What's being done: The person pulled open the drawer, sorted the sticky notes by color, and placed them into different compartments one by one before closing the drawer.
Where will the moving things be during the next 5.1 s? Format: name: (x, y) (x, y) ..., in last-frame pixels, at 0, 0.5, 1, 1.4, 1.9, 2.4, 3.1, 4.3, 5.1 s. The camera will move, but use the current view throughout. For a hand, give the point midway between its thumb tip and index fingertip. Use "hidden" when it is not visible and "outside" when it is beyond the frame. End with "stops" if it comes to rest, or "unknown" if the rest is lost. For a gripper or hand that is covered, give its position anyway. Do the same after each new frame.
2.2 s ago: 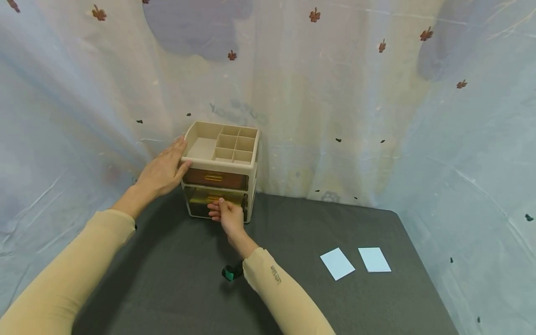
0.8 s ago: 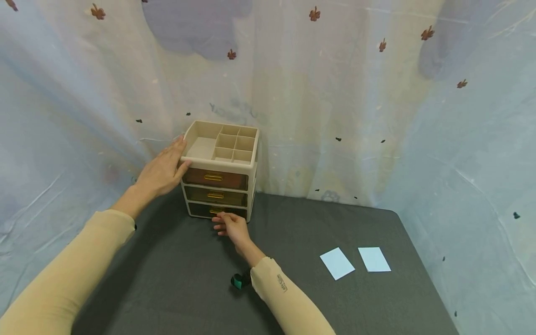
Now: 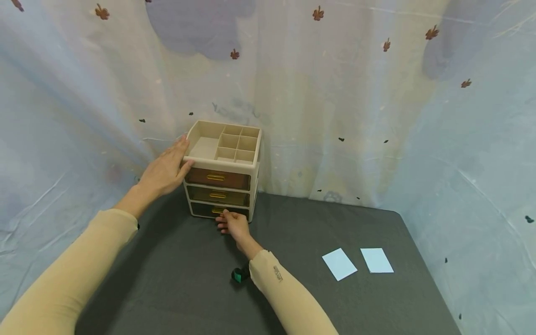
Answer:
translucent gray drawer with gold handle: (218, 211) (218, 211) (216, 215) (215, 219) (213, 224) (211, 230) (210, 235) stops
right hand: (217, 213) (216, 213) (215, 218) (212, 223) (208, 231) (205, 240) (204, 247) (222, 261) (282, 250)

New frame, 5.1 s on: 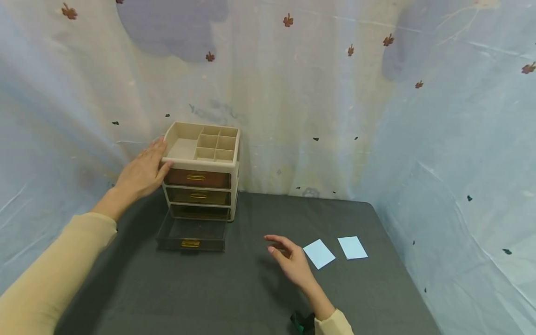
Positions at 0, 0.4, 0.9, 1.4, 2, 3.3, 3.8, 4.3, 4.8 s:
light blue sticky note: (319, 254) (319, 254) (319, 254) (317, 254) (316, 254) (316, 252) (313, 248) (295, 239) (271, 228)
right hand: (264, 244) (299, 237) (325, 241) (323, 249) (319, 252) (322, 245) (319, 240) (301, 230) (276, 220)

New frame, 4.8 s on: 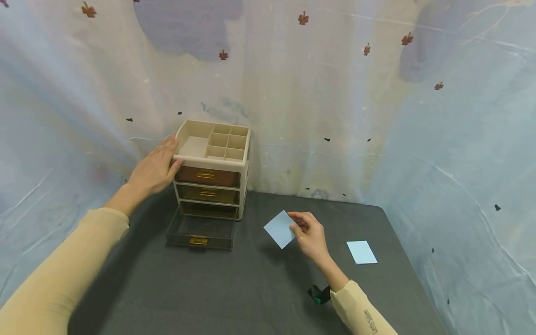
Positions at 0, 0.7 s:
light blue sticky note: (281, 229) (246, 222)
right hand: (285, 221) (249, 213)

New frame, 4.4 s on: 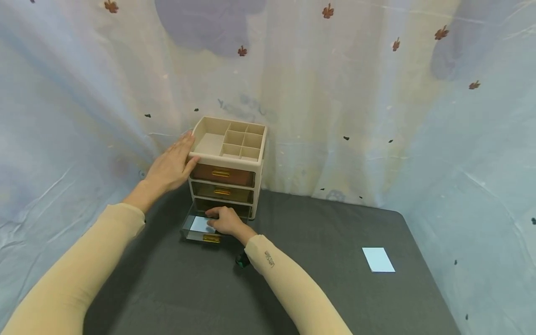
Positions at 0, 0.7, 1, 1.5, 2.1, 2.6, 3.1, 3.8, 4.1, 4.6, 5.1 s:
right hand: (201, 219) (204, 214) (213, 215) (238, 220) (283, 231) (323, 241) (350, 248) (371, 252) (375, 252) stops

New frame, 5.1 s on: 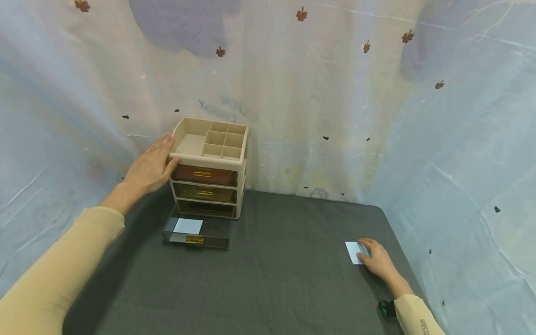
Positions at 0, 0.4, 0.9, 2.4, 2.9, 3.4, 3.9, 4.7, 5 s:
light blue sticky note: (358, 252) (359, 255) (360, 258) (350, 251) (337, 242) (319, 237) (302, 228) (276, 217) (265, 213)
right hand: (356, 248) (356, 250) (358, 252) (357, 243) (345, 235) (327, 230) (309, 221) (282, 209) (272, 205)

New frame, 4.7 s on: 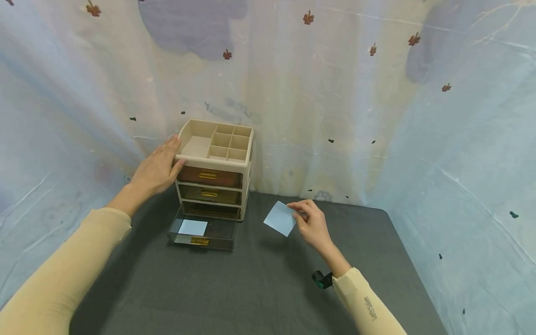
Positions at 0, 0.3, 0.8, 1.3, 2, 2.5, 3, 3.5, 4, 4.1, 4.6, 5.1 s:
light blue sticky note: (281, 219) (271, 215) (255, 212) (238, 210) (218, 223) (213, 228) (213, 230) (216, 227) stops
right hand: (287, 211) (277, 207) (261, 204) (243, 202) (219, 215) (213, 223) (212, 226) (216, 221) (217, 222) (217, 221) (216, 218) (210, 231)

